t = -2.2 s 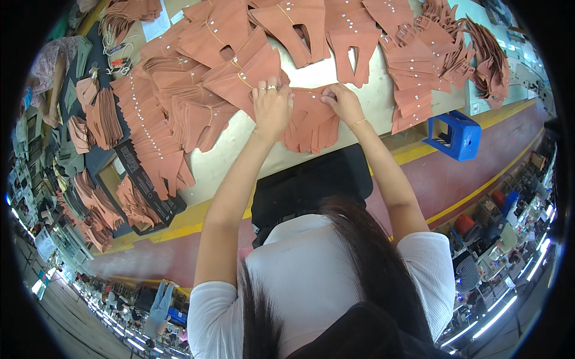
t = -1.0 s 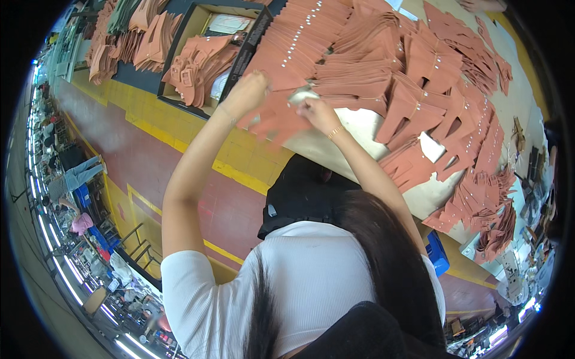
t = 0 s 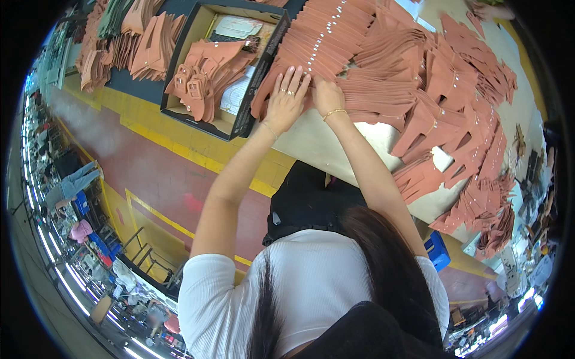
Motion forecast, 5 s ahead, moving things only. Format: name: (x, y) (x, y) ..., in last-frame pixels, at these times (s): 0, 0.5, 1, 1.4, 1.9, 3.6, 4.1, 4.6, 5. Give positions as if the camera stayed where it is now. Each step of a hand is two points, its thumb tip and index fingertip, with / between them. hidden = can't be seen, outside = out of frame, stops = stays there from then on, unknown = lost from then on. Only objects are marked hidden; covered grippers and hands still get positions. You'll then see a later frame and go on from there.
salmon forked leather piece: (304, 92) (295, 91) (292, 96) (290, 99) (292, 94) (292, 94) (292, 94) hidden hidden
salmon forked leather piece: (422, 176) (422, 176) (422, 176) (422, 176) (422, 176) (432, 186) (330, 159) (297, 103) (298, 100)
left hand: (303, 97)/(308, 76) (305, 111)/(297, 89) (266, 117)/(270, 119) (275, 139)/(267, 133) (301, 123)/(285, 103) (419, 171)/(427, 166) (321, 142)/(316, 136) (276, 81)/(275, 76) (277, 81)/(275, 69)
right hand: (311, 88)/(317, 86) (313, 88)/(321, 86) (313, 86)/(320, 84) (312, 87)/(318, 83) (332, 111)/(336, 103) (430, 196)/(434, 197) (352, 151)/(354, 147) (310, 95)/(316, 96) (312, 101)/(321, 92)

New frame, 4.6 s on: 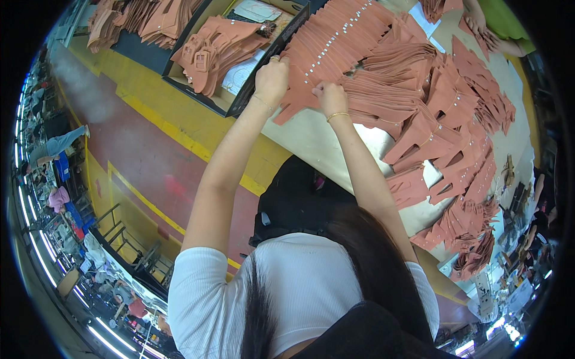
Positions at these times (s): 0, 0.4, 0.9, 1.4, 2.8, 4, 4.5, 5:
salmon forked leather piece: (411, 185) (411, 185) (411, 185) (408, 186) (362, 186) (286, 98) (287, 98) (292, 94)
left hand: (282, 70)/(283, 65) (284, 70)/(284, 58) (325, 126)/(330, 110) (363, 155)/(379, 140) (340, 174)/(341, 165) (269, 119)/(268, 119) (255, 121)/(247, 120) (297, 138)/(293, 132)
right hand: (313, 90)/(318, 92) (314, 94)/(325, 88) (421, 182)/(425, 177) (416, 193)/(418, 192) (379, 187)/(384, 184) (306, 91)/(313, 92) (306, 90)/(313, 90) (376, 130)/(382, 126)

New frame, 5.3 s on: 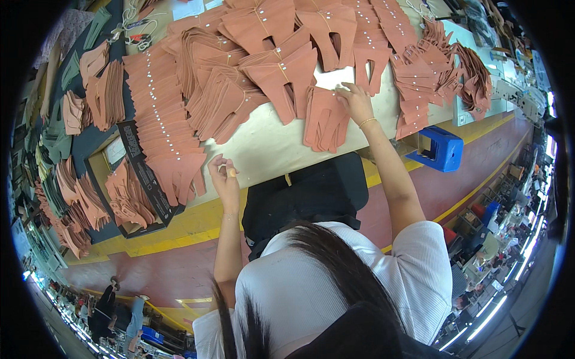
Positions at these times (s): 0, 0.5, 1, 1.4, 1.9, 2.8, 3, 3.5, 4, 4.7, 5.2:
salmon forked leather piece: (328, 109) (329, 108) (329, 109) (326, 110) (325, 119) (188, 176) (189, 175) (186, 171) stops
left hand: (229, 161)/(222, 155) (249, 155)/(240, 145) (253, 152)/(244, 142) (256, 152)/(247, 143) (289, 155)/(266, 129) (169, 174)/(167, 173) (169, 171)/(165, 169) (182, 169)/(171, 165) (192, 173)/(174, 163) (285, 136)/(281, 119) (310, 107)/(304, 101)
right hand: (340, 97)/(340, 87) (341, 99)/(341, 98) (341, 98)/(342, 97) (338, 98)/(341, 96) (347, 129)/(351, 126) (195, 155)/(199, 149) (194, 155)/(198, 149) (197, 157)/(202, 151) (338, 98)/(338, 90) (335, 102)/(337, 100) (334, 102)/(335, 101)

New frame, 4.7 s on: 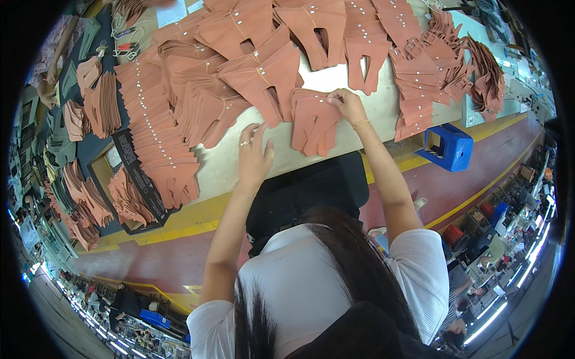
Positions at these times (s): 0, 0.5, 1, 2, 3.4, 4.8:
salmon forked leather piece: (316, 111) (315, 110) (314, 110) (314, 123) (183, 178) (178, 182)
salmon forked leather piece: hidden hidden hidden hidden (303, 119) (316, 108)
left hand: (271, 141)/(266, 124) (299, 108)/(292, 102) (298, 99)/(292, 99) (298, 109)/(305, 93) (170, 171)/(155, 165) (295, 111)/(289, 113)
right hand: (328, 101)/(331, 99) (327, 101)/(329, 99) (323, 100)/(328, 97) (335, 123)/(337, 117) (190, 163)/(189, 152) (326, 103)/(330, 99)

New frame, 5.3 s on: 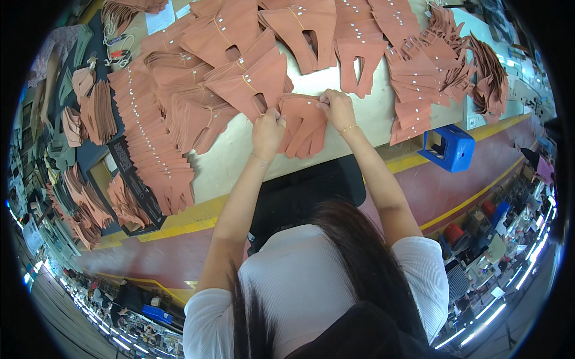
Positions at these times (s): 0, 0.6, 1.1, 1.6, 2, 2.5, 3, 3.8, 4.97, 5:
salmon forked leather piece: (304, 113) (271, 163) (181, 199) (176, 188) (172, 191) (172, 191) (172, 191) (172, 191) hidden hidden
salmon forked leather piece: hidden (307, 114) (307, 114) (307, 114) (307, 114) (307, 114) (305, 113) (302, 114) (179, 194) (179, 193)
left hand: (284, 117)/(277, 120) (266, 160)/(264, 150) (171, 196)/(169, 196) (162, 182)/(160, 181) (173, 179)/(157, 173) (269, 155)/(265, 136) (275, 139)/(269, 119) (275, 134)/(270, 114) (163, 192)/(161, 190) (163, 191)/(161, 189)
right hand: (318, 105)/(323, 102) (305, 153)/(305, 150) (198, 181)/(200, 175) (190, 170)/(196, 165) (216, 158)/(220, 150) (321, 106)/(321, 97) (320, 99)/(321, 97) (319, 102)/(318, 100) (193, 178)/(193, 174) (192, 177)/(192, 173)

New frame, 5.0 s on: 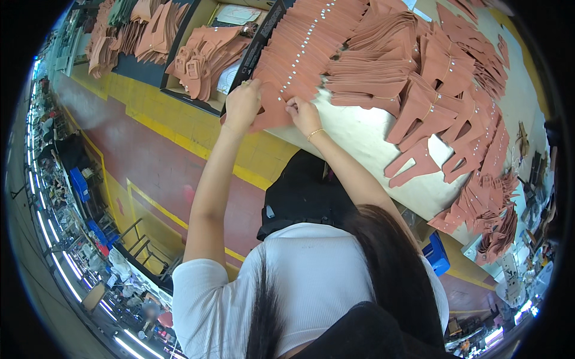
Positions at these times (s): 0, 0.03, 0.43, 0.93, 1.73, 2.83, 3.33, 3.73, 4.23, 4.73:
salmon forked leather piece: (421, 157) (421, 157) (421, 157) (421, 157) (421, 157) (355, 140) (351, 139) (350, 137) stops
left hand: (258, 90)/(257, 86) (259, 89)/(258, 86) (257, 94)/(257, 82) (261, 139)/(257, 120) (276, 130)/(270, 113) (355, 134)/(354, 135) (349, 115)/(350, 131) (351, 114)/(346, 118) (347, 127)/(341, 121) (338, 120)/(334, 112)
right hand: (287, 108)/(289, 105) (287, 107)/(289, 104) (289, 106)/(292, 104) (288, 105)/(292, 103) (375, 133)/(380, 131) (368, 147)/(373, 136) (366, 145)/(367, 140) (362, 141)/(363, 139) (361, 138)/(364, 138) (360, 137)/(366, 136)

